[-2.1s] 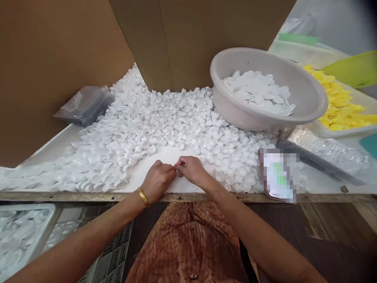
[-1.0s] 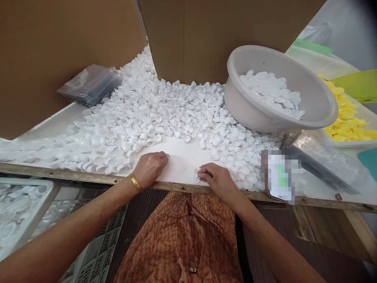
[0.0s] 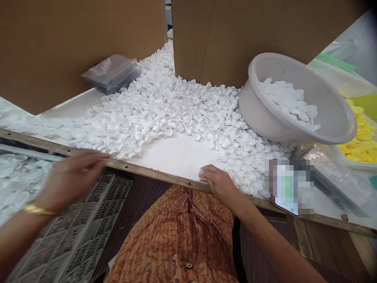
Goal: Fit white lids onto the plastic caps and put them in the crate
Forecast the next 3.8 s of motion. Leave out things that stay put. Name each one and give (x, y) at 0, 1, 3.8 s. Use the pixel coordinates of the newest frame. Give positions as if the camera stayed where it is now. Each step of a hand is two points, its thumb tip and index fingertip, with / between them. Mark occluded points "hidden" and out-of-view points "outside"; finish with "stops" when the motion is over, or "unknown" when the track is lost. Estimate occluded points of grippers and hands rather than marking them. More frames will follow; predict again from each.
white oval lid: (201, 174) (201, 164) hidden
left hand: (127, 163)/(132, 160) (196, 166)/(192, 169) (125, 146)/(124, 144)
right hand: (204, 177)/(199, 182) (201, 169)/(199, 162) (214, 169)/(211, 173)

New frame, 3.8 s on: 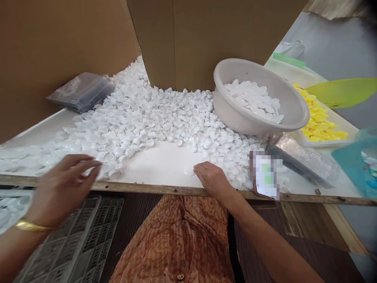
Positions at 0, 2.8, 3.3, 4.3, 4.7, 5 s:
white plastic cap: hidden hidden (166, 165) (155, 163) (150, 163) (151, 163)
handful of white oval lids: hidden (268, 100) (270, 94) (166, 168) (160, 172) (160, 172)
right hand: (198, 173)/(196, 177) (257, 100)/(250, 99) (257, 95)/(253, 88) (186, 172)/(178, 161) (197, 170)/(185, 161) (168, 174)/(168, 168)

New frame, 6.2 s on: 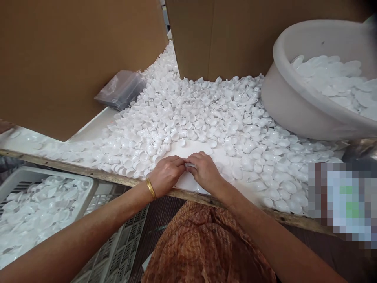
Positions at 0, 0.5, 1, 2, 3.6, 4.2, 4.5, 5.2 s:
white plastic cap: (187, 165) (179, 167) hidden hidden hidden hidden hidden hidden
white plastic cap: hidden hidden hidden hidden hidden (172, 157) (180, 159) (190, 163)
left hand: (186, 169)/(184, 172) (179, 167)/(178, 169) (40, 200)/(43, 208) (191, 163)/(186, 166) unknown
right hand: (187, 168)/(185, 163) (211, 164)/(206, 155) (190, 174)/(187, 168) (193, 166)/(190, 151) (198, 170)/(194, 170) (194, 160)/(188, 158) (193, 163)/(188, 159) (189, 160)/(189, 163)

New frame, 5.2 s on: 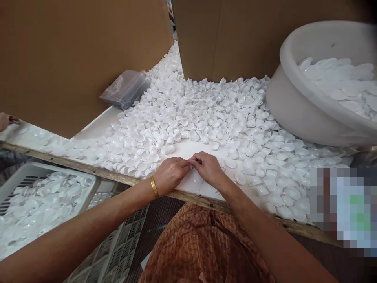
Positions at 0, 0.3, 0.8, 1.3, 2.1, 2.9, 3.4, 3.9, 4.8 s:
white plastic cap: (191, 164) (191, 166) (184, 172) hidden hidden hidden hidden hidden hidden
white plastic cap with lid: hidden hidden hidden hidden (172, 168) (188, 169) (189, 169) hidden hidden
white plastic cap: hidden hidden hidden hidden hidden hidden hidden (175, 161) (179, 154)
left hand: (188, 170)/(187, 170) (191, 171)/(187, 173) (177, 173)/(176, 176) (123, 182)/(125, 179) (170, 173)/(168, 176) (187, 178)/(185, 180) (189, 179)/(189, 179) unknown
right hand: (191, 161)/(190, 164) (191, 162)/(191, 166) (194, 165)/(191, 161) (184, 180)/(179, 174) (192, 169)/(189, 168) (190, 166)/(186, 168) (189, 166)/(186, 170) (194, 172)/(188, 169) (196, 164)/(194, 162)

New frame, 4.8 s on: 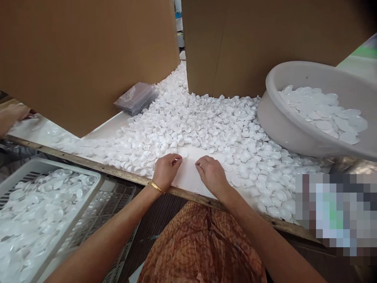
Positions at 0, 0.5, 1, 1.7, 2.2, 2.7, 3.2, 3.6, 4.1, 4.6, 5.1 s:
white plastic cap: (183, 156) (187, 165) (194, 166) (188, 173) hidden hidden hidden hidden hidden hidden hidden
left hand: (180, 160)/(181, 159) (184, 165)/(187, 166) (191, 170)/(188, 173) (182, 173)/(181, 175) (129, 168)/(132, 162) (182, 158)/(185, 148) (182, 161)/(184, 159) (187, 170)/(184, 170) (183, 166)/(180, 164) (185, 165)/(181, 170) (186, 179)/(182, 184)
right hand: (197, 166)/(196, 164) (190, 169)/(189, 165) (196, 168)/(192, 165) (199, 162)/(195, 160) (201, 174)/(198, 165) (199, 174)/(197, 162) (213, 164)/(208, 161) (195, 174)/(195, 172) (200, 171)/(199, 167) (204, 177)/(202, 171) (191, 177)/(186, 174)

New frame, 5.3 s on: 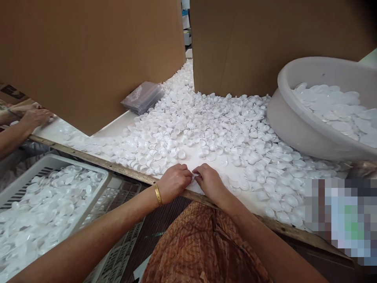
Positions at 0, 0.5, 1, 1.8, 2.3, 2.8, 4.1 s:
white plastic cap: (193, 176) (193, 177) (194, 177) (203, 171) hidden hidden hidden
left hand: (193, 183)/(188, 185) (192, 181)/(191, 186) (194, 182)/(192, 186) (199, 171)/(201, 170) (145, 169)/(145, 167) (171, 164)/(173, 160) (196, 176)/(192, 178)
right hand: (198, 176)/(192, 173) (195, 173)/(194, 177) (195, 172)/(194, 177) (207, 166)/(205, 168) (206, 174)/(202, 168) (203, 174)/(198, 169) (208, 183)/(198, 180)

